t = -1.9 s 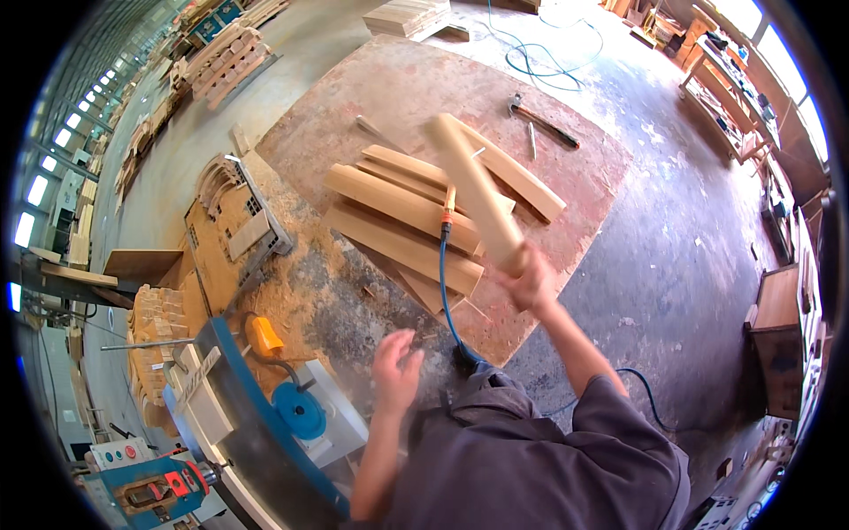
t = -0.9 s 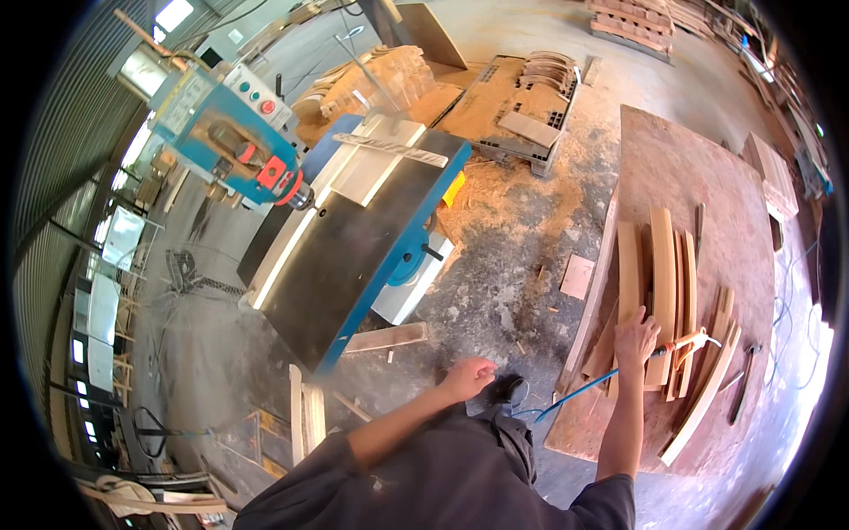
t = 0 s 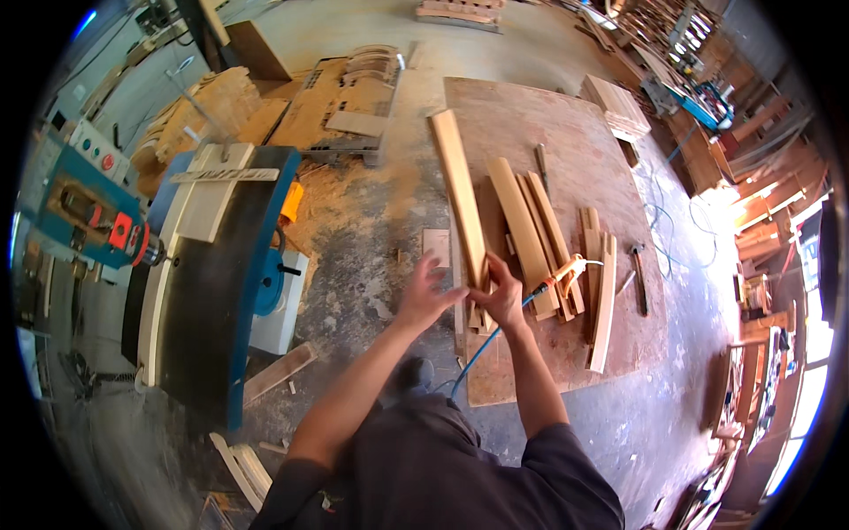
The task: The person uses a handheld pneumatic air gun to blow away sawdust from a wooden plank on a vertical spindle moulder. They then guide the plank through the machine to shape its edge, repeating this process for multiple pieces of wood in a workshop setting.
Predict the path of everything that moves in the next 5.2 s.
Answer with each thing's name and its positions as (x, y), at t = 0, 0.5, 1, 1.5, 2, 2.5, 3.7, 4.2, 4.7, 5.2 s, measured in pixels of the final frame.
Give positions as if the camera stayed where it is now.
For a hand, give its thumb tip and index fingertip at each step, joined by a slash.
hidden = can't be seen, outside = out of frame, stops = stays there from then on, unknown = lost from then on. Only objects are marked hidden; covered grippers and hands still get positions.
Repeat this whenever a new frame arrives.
curved wooden plank: (463, 212) (313, 285) (208, 369) (200, 359) (175, 348) (169, 338) stops
orange air gun with blue hose: (568, 272) (572, 273) (513, 277) (204, 352) (174, 365) (170, 366) (153, 343) (147, 341) (163, 331) (162, 343)
left hand: (461, 284)/(440, 255) (333, 317)/(281, 289) (221, 376)/(194, 360) (214, 373)/(194, 356) (187, 363)/(170, 351) (182, 365)/(167, 344) (176, 408)/(173, 391) (173, 406)/(172, 391) (180, 410)/(171, 386) (181, 418)/(170, 385)
right hand: (466, 289)/(487, 254) (560, 264)/(579, 258) (514, 271)/(522, 252) (247, 349)/(238, 327) (208, 372)/(209, 347) (198, 362)/(208, 352) (177, 334)/(180, 339) (170, 335)/(179, 336) (187, 327)/(192, 327) (185, 334)/(190, 332)

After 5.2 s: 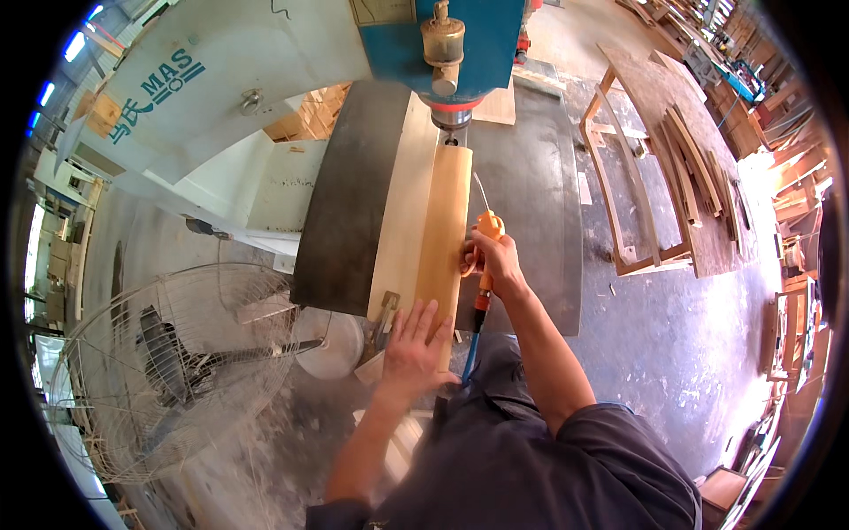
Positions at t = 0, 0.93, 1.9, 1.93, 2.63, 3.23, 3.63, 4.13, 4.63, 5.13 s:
curved wooden plank: (443, 246) (445, 241) (442, 235) (442, 235) (443, 224) (445, 225) (444, 221) (446, 216) (447, 213) (445, 209)
orange air gun with blue hose: (488, 235) (481, 226) (479, 212) (479, 212) (482, 204) (482, 189) (482, 178) (480, 170) (475, 168) (469, 166)
left hand: (458, 370)/(448, 320) (461, 274)/(444, 232) (451, 349)/(445, 316) (451, 348)/(444, 315) (449, 330)/(447, 301) (448, 319)/(446, 289) unknown
right hand: (473, 236)/(470, 237) (466, 235)/(470, 243) (465, 221)/(468, 229) (466, 220)/(469, 229) (467, 212)/(471, 219) (466, 194)/(469, 203) (466, 183)/(468, 194) (467, 179)/(467, 188) (464, 177)/(464, 187) (463, 180)/(459, 189)

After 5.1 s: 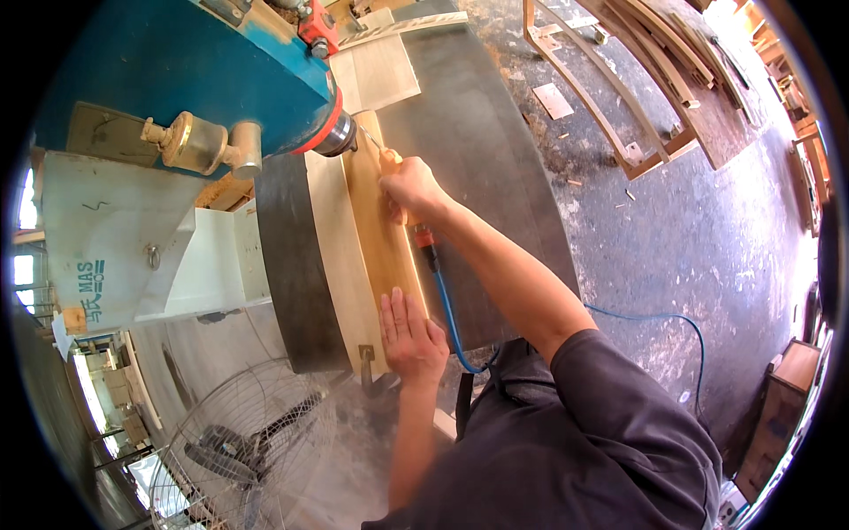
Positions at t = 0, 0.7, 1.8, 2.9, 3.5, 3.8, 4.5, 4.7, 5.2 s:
curved wooden plank: (383, 229) (382, 225) (386, 254) (395, 284) (377, 272) (401, 273) (445, 267) (457, 255) (456, 262)
orange air gun with blue hose: (391, 167) (394, 164) (409, 210) (764, 155) (708, 115) (694, 108) (711, 114) stops
thin wooden strip: (405, 26) (405, 26) (405, 26) (405, 26) (405, 26) (405, 26) (405, 26) (405, 26) (366, 37)
left hand: (426, 321)/(410, 296) (427, 317)/(406, 287) (443, 360)/(422, 331) (445, 374)/(413, 356) (416, 358)/(378, 349) (449, 355)/(404, 341) (474, 333)/(436, 318) (481, 332)/(444, 315) (484, 343)/(441, 322)
right hand: (391, 185)/(391, 197) (390, 182)/(393, 191) (404, 222)/(410, 231) (744, 149)/(751, 139) (699, 127)/(698, 118) (691, 112)/(688, 101) (564, 44)/(558, 28) (463, 34)/(454, 16) (441, 34)/(437, 32)

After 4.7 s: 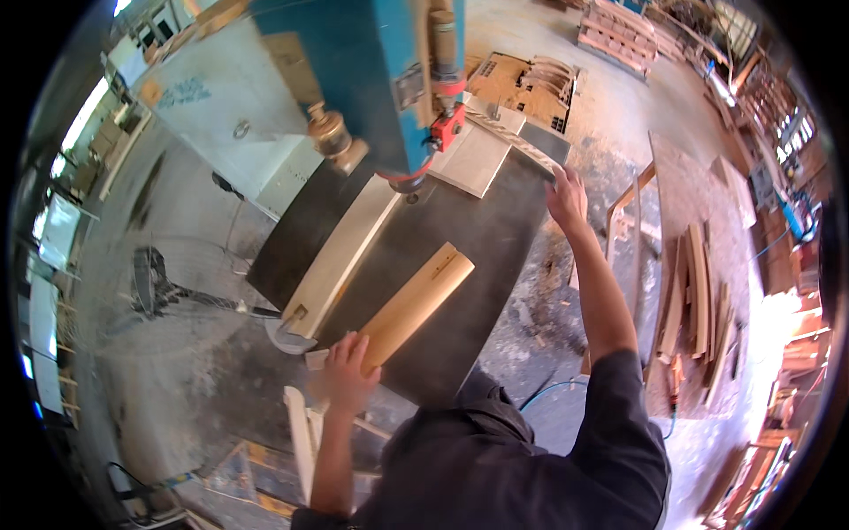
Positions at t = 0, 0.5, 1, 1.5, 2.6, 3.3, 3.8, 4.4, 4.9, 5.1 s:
curved wooden plank: (407, 313) (403, 316) (404, 315) (396, 331) (373, 276) (361, 287) (367, 285) (379, 278) (336, 289) (373, 279)
orange air gun with blue hose: (675, 375) (675, 375) (675, 375) (675, 375) (675, 375) (668, 373) (562, 378) (493, 342) (655, 369) (700, 387)
thin wooden strip: (515, 140) (493, 129) (505, 315) (361, 295) (357, 259) stops
left hand: (377, 369)/(366, 338) (373, 376)/(360, 340) (375, 368)/(361, 341) (362, 343)/(355, 316) (347, 328)/(347, 297) (346, 336)/(341, 302) (361, 329)/(353, 299) (360, 326)/(354, 299) (324, 330)/(323, 303) (344, 326)/(340, 296)
right hand: (550, 185)/(557, 168) (541, 168)/(541, 165) (533, 415)/(535, 395) (354, 409)/(376, 373) (482, 340)/(485, 322) (662, 380)/(671, 375) (560, 377)/(566, 352) (500, 347)/(508, 324) (648, 383)/(660, 372) (673, 389)/(684, 378)

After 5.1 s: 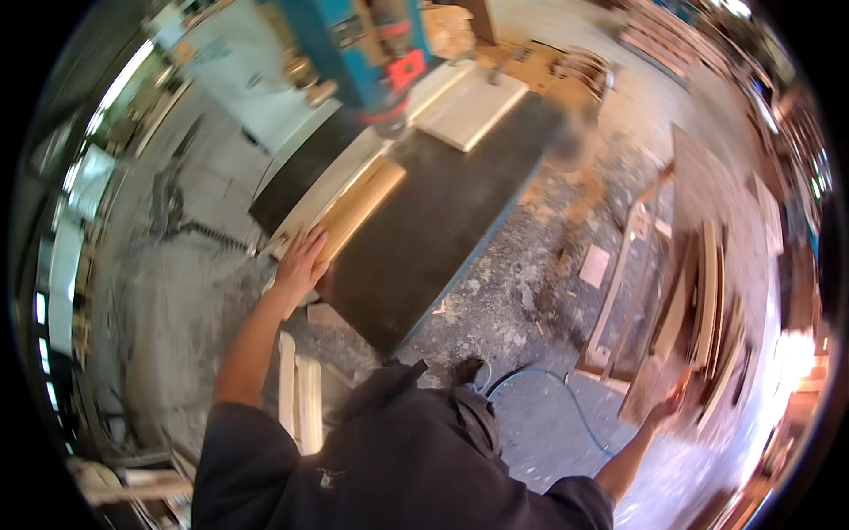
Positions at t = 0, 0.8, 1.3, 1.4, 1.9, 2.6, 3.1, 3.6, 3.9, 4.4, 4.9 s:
curved wooden plank: (344, 219) (339, 224) (343, 221) (343, 218) (345, 213) (351, 211) (356, 206) (358, 201) stops
orange air gun with blue hose: (679, 388) (656, 379) stops
left hand: (308, 263)/(309, 231) (312, 292)/(310, 255) (301, 298)/(300, 269) (301, 294)/(301, 266) (298, 287)/(303, 262) (307, 277)/(311, 255) (312, 269)/(316, 249) (316, 261)/(320, 242) (321, 261)/(322, 241) (326, 261)/(325, 238) (331, 272)/(327, 234)
right hand: (650, 388)/(662, 378) (348, 225)/(368, 206) (362, 212)/(387, 194) (363, 210)/(388, 192) (367, 206)/(391, 188) (376, 199)/(398, 180) (382, 193)/(403, 175) (387, 188)/(407, 170) stops

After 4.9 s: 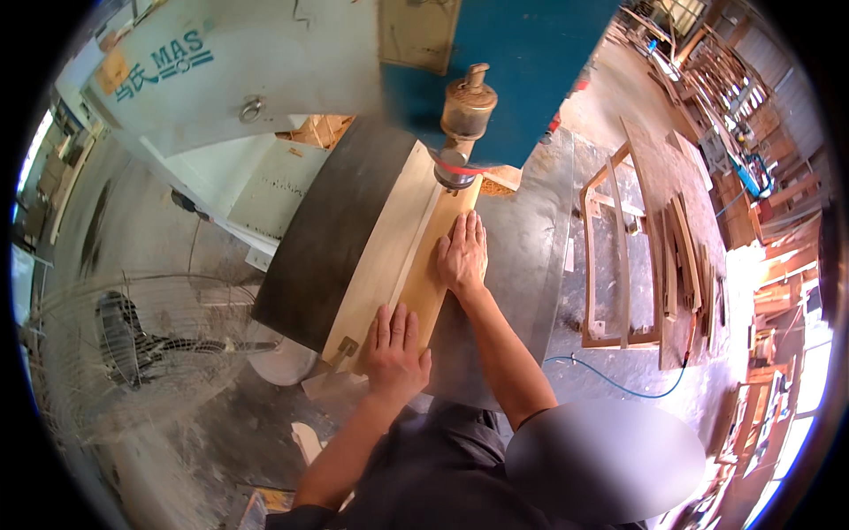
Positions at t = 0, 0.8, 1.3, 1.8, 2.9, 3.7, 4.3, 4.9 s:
curved wooden plank: (432, 262) (434, 286) (400, 290) (411, 290) (419, 298) (433, 269) (433, 263) (431, 261)
orange air gun with blue hose: (691, 335) (691, 335) (691, 335) (696, 330) (493, 342) (495, 286) (490, 280) (499, 270)
left hand: (427, 353)/(412, 315) (423, 336)/(410, 305) (395, 342)/(391, 308) (405, 340)/(398, 306) (429, 338)/(416, 302) (443, 302)/(430, 265) stops
right hand: (445, 237)/(465, 214) (429, 277)/(448, 252) (651, 330)/(662, 326) (684, 334)/(690, 339) (496, 340)/(505, 324) (484, 288)/(476, 280) (481, 287)/(470, 276) (486, 270)/(472, 272)

